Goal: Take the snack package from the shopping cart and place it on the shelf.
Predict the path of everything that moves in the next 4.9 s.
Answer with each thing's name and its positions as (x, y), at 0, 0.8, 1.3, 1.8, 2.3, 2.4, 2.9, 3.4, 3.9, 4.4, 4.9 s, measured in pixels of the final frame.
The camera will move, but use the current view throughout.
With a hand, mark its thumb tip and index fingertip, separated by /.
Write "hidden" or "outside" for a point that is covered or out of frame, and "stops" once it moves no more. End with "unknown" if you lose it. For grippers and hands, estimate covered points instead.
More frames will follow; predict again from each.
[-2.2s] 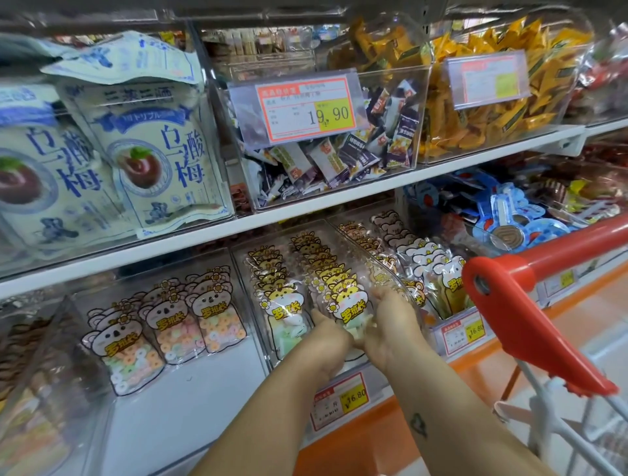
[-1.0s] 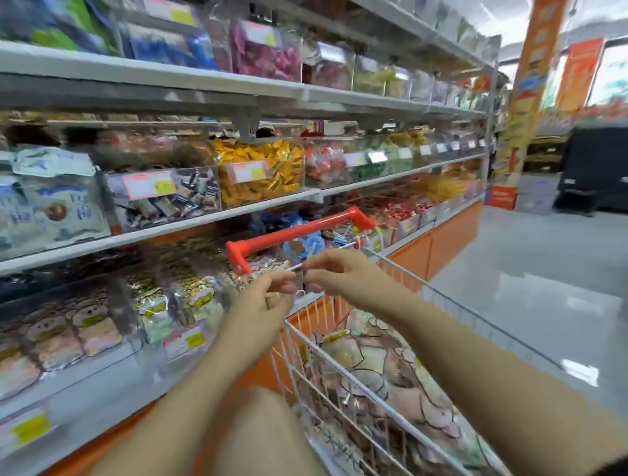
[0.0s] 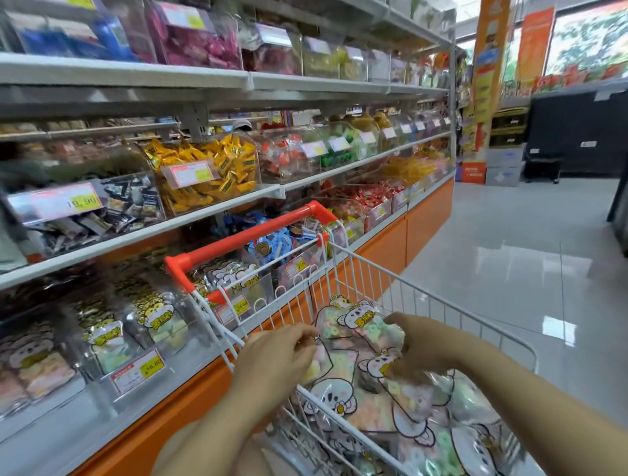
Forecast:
koala ring-candy pouch: (402, 383) (276, 296) (279, 303) hidden hidden hidden hidden hidden (220, 301) (180, 306) (42, 379)
koala ring-candy pouch: (371, 326) (371, 326) (363, 269) (269, 292) (259, 292) (251, 290) (289, 303) (290, 296) hidden hidden hidden
koala ring-candy pouch: (334, 320) (334, 320) (334, 320) (343, 320) (336, 290) (336, 289) (321, 314) (307, 304) (262, 305) (216, 303) (3, 385)
koala ring-candy pouch: (336, 381) (336, 381) (336, 381) (336, 381) (336, 381) (336, 381) (336, 381) (336, 381) (336, 381) (343, 304) (139, 325)
left hand: (314, 338)/(322, 329) (291, 302)/(294, 309) (293, 299)/(274, 304) (277, 286)/(253, 285) (262, 283)/(249, 287) (252, 294)/(236, 285) (294, 307)/(261, 275) (332, 332)/(286, 280) (273, 321)/(265, 314) (239, 306)/(223, 302) (78, 354)/(103, 343)
right hand: (388, 380)/(385, 319) (371, 305)/(380, 281) (368, 282)/(368, 281) (344, 296)/(357, 287) (362, 276)/(352, 273) (363, 266)/(358, 261) (324, 270)/(307, 270) (325, 273)/(324, 257) (368, 379)/(335, 371) (351, 290)/(359, 303) (176, 319)/(165, 332)

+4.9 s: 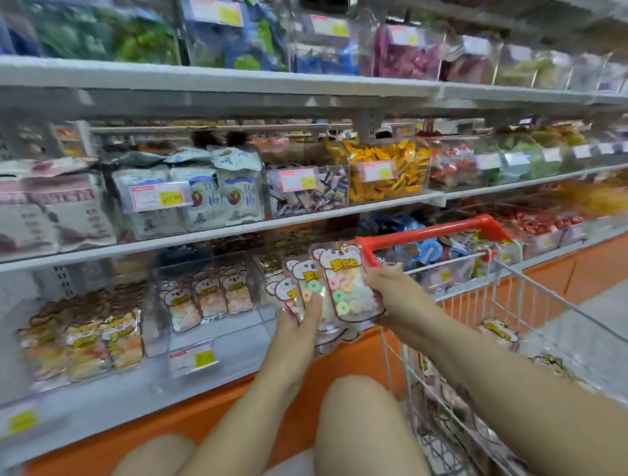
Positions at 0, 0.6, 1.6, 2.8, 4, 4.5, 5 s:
koala ring-candy pouch: (312, 292) (185, 310) (225, 311) hidden hidden hidden hidden
koala ring-candy pouch: (349, 283) (214, 305) (240, 309) (243, 311) (242, 307) stops
left hand: (320, 290)/(309, 289) (214, 314)/(197, 308) (239, 319)/(208, 297) (241, 333)/(213, 301) (240, 323)/(229, 303) (239, 324)/(228, 309) (235, 324)/(220, 306)
right hand: (365, 288)/(362, 294) (227, 301)/(231, 289) (245, 299)/(237, 272) (254, 296)/(237, 282) (240, 315)/(242, 316) (238, 317)/(246, 307) (241, 308)/(246, 288)

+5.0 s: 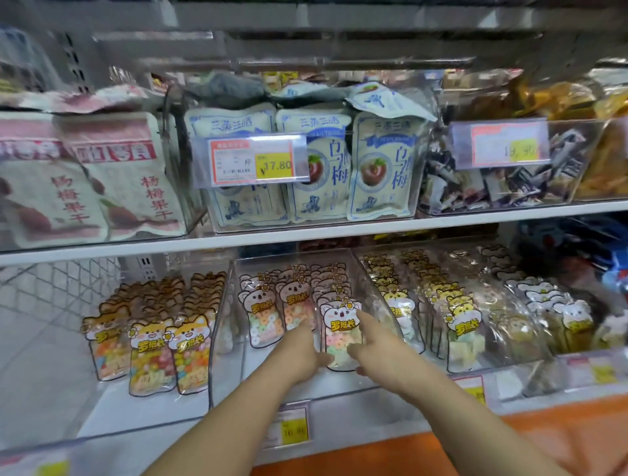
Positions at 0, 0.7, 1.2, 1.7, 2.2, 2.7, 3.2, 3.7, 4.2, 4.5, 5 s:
left hand: (335, 358)/(314, 323) outside outside outside unknown
right hand: (351, 346)/(356, 309) outside unknown

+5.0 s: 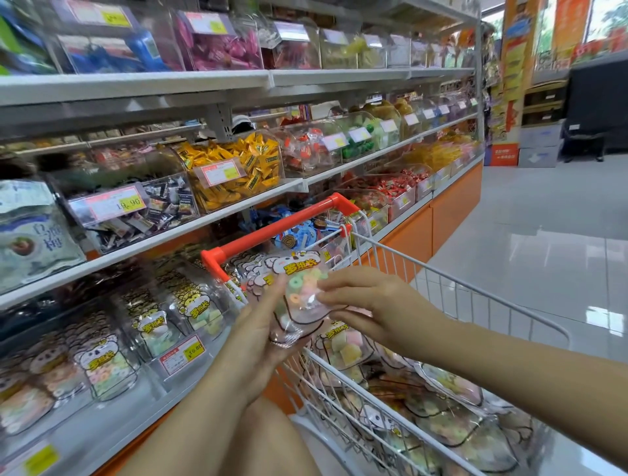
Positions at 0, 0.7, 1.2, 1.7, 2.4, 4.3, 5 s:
koala ring-candy pouch: (302, 290) (243, 297) (249, 298) (250, 305) (49, 370) hidden hidden
koala ring-candy pouch: hidden hidden (352, 311) (325, 290) (40, 382) (54, 387) (66, 389)
left hand: (289, 281)/(307, 289) (247, 306)/(233, 289) (257, 305)/(235, 291) (261, 317)/(235, 300) (99, 373)/(35, 353) (62, 422)/outside (53, 390)/(70, 393)
right hand: (331, 312)/(320, 298) (327, 347)/(309, 345) (360, 277)/(359, 282) (342, 254)/(341, 259) (107, 315)/(106, 325) (33, 404)/(69, 385) (69, 398)/(82, 366)

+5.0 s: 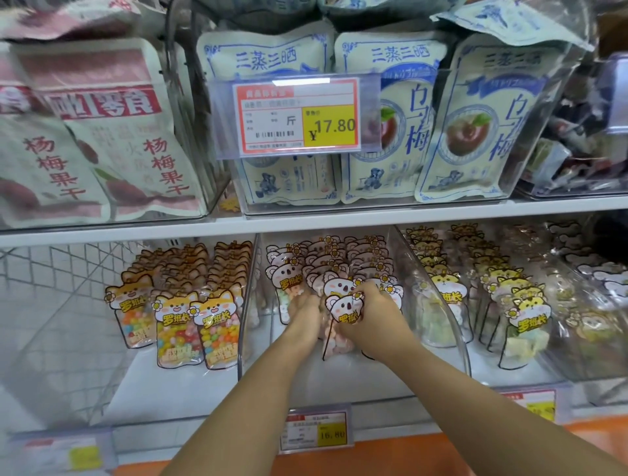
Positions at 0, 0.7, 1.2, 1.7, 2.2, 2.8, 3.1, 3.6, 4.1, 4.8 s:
koala ring-candy pouch: (342, 322) (336, 319) (333, 317) (334, 312) (334, 315) (333, 318) (333, 315) (334, 320) stops
left hand: (320, 301)/(323, 305) (315, 294)/(341, 310) (353, 351)/(308, 288) (345, 331)/(308, 291) (340, 332)/(298, 298) (344, 340)/(290, 300) (349, 337)/(302, 298) outside unknown
right hand: (337, 328)/(353, 295) (328, 324)/(343, 289) (349, 336)/(362, 305) (385, 351)/(369, 331) (368, 342)/(374, 311) (366, 351)/(369, 317) (377, 346)/(382, 305) outside unknown

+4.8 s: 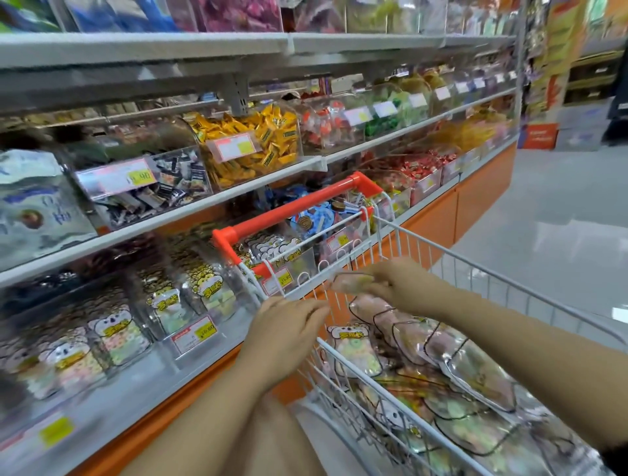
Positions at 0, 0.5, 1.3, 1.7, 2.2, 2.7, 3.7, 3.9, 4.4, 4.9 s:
tiger marshmallow pouch: (355, 284) (378, 290) (347, 284) (334, 279) (249, 266) (105, 375) (70, 293) (128, 256) (201, 276) (202, 278)
bunch of tiger marshmallow pouches: (446, 353) (446, 353) (445, 339) (421, 340) (382, 271) (167, 373) (131, 299) (166, 264) (214, 290) (215, 295)
left hand: (323, 300)/(331, 312) (377, 288)/(378, 301) (347, 284)/(356, 289) (335, 288)/(347, 288) (248, 265)/(250, 252) (109, 350)/(145, 334) (113, 298)/(91, 292) (161, 271)/(148, 265) (211, 308)/(203, 293) (215, 322)/(199, 305)
right hand: (361, 285)/(356, 285) (438, 327)/(412, 268) (451, 365)/(440, 273) (420, 338)/(429, 291) (398, 258)/(407, 240) (168, 355)/(160, 310) (121, 304)/(136, 300) (171, 276)/(174, 269) (217, 297)/(219, 269) (221, 296)/(209, 265)

